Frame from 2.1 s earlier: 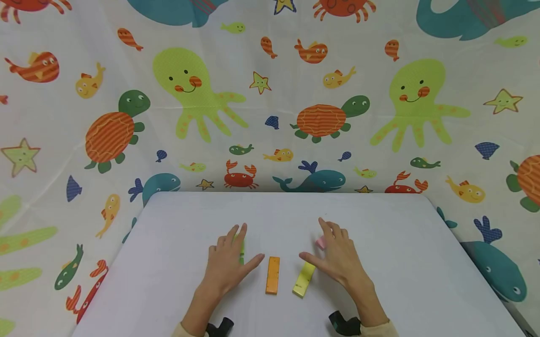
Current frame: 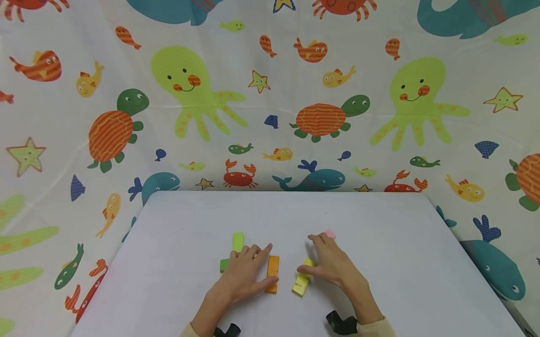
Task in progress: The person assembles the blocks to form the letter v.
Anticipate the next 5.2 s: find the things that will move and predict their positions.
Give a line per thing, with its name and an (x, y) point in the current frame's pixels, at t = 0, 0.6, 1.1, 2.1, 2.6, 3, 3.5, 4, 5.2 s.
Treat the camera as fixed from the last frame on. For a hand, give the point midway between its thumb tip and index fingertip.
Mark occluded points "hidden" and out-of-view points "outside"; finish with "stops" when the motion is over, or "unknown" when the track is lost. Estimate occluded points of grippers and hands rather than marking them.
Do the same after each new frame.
orange block: (273, 274) (273, 274) (273, 274) (273, 274) (273, 274) (273, 275) (273, 276) (273, 278) (276, 286)
yellow block: (303, 277) (303, 277) (303, 277) (303, 276) (303, 277) (303, 277) (303, 278) (302, 280) (298, 288)
left hand: (271, 263) (270, 268) (269, 270) (270, 270) (270, 273) (269, 274) (269, 277) (267, 281) (270, 287)
right hand: (299, 255) (297, 266) (300, 272) (299, 272) (300, 272) (297, 276) (296, 276) (295, 277) (292, 286)

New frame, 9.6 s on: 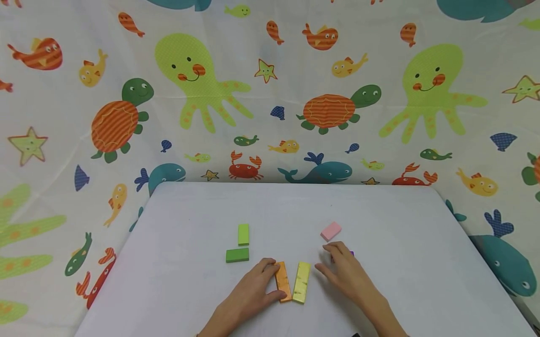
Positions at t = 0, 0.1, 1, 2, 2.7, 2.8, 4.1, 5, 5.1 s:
purple block: (350, 254) (350, 254) (350, 254) (341, 254) (342, 255) (342, 255) (340, 253) (338, 247) (337, 246)
right hand: (316, 259) (318, 258) (331, 252) (340, 255) (342, 257) (342, 258) (340, 258) (337, 253) (336, 252)

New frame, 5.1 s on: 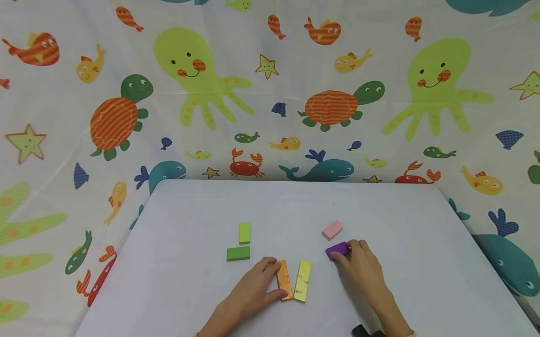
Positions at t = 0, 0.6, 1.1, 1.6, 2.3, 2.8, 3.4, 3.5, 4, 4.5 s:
purple block: (337, 250) (332, 249) (326, 246) (320, 246) (313, 245) (309, 247) stops
right hand: (337, 253) (332, 250) (325, 247) (318, 244) (311, 244) (306, 247) stops

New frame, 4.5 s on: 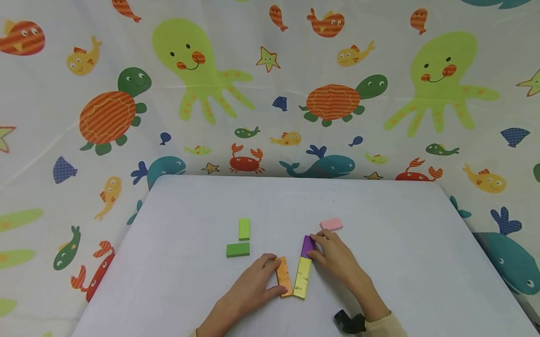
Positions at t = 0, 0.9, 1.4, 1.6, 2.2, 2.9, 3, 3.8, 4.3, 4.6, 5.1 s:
right hand: (305, 247) (308, 241) (310, 232) (312, 227) (312, 220) (318, 220) (319, 220) (325, 222) (329, 224) stops

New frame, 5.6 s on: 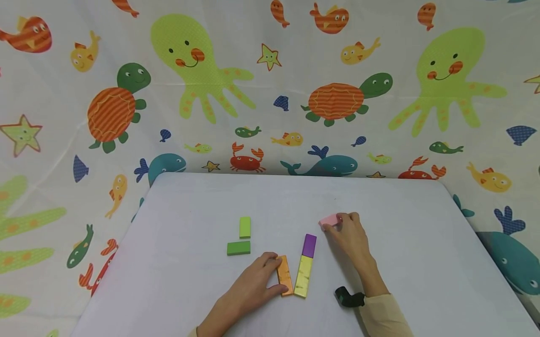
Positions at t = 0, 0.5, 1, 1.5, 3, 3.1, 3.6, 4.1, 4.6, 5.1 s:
pink block: (330, 221) (327, 221) (324, 221) (319, 222) (314, 224) stops
right hand: (329, 223) (326, 221) (322, 221) (317, 222) (312, 226) stops

